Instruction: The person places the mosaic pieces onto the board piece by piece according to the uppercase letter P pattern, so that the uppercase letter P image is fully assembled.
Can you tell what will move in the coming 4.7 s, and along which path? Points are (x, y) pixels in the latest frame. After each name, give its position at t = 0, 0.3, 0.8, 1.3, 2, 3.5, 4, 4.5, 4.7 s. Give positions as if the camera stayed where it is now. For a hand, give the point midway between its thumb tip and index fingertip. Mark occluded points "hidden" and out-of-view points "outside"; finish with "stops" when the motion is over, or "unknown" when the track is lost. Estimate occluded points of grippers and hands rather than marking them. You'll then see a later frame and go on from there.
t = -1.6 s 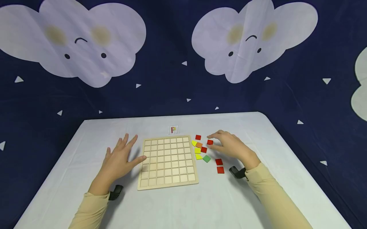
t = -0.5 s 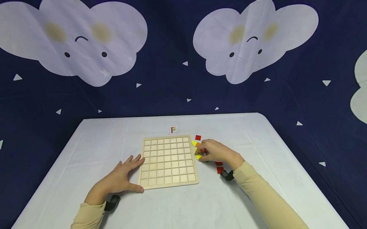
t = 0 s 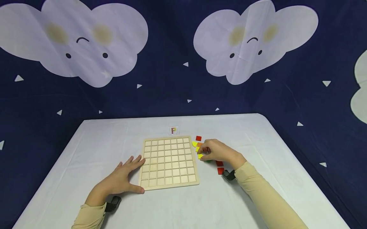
yellow square mosaic tile: (200, 156) (202, 154) (203, 154) (203, 154) (196, 148) (173, 146) stops
right hand: (200, 158) (202, 157) (203, 157) (203, 156) (196, 150) (174, 148) stops

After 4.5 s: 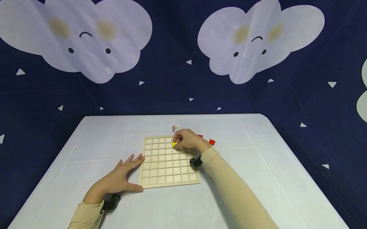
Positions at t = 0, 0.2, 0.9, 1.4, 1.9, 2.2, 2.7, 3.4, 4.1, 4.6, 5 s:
right hand: (175, 147) (175, 146) (174, 145) (192, 137) (205, 141) stops

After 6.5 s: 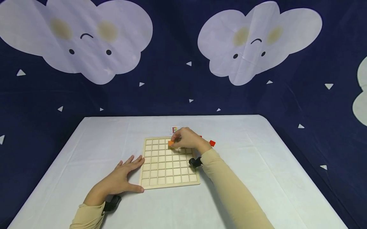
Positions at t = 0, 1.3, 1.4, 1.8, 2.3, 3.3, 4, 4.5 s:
right hand: (172, 145) (169, 148) (169, 148) (169, 148) (169, 148) (170, 148) (171, 145) (195, 136)

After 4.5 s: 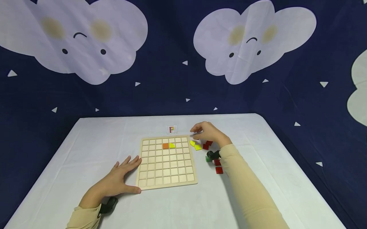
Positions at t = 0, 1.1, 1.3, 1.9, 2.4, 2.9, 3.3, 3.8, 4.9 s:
red square mosaic tile: hidden (196, 136) (196, 137) (196, 137) (195, 135) (186, 132) (178, 133) (170, 136) (159, 145)
right hand: (192, 136) (198, 138) (198, 138) (198, 138) (197, 137) (187, 134) (179, 135) (171, 138) (161, 146)

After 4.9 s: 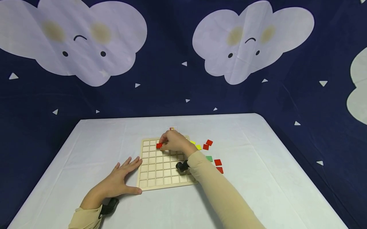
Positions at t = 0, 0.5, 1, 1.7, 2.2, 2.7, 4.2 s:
right hand: (161, 147) (160, 148) (160, 149) (160, 149) (160, 145) (176, 137) (211, 144)

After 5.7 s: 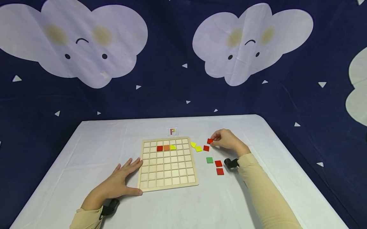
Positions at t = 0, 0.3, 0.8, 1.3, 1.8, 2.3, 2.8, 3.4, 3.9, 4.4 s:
red square mosaic tile: (210, 141) (208, 138) (197, 140) (180, 141) (167, 145) (161, 150) (160, 153) stops
right hand: (212, 143) (209, 141) (198, 142) (182, 143) (169, 146) (163, 151) (161, 154) stops

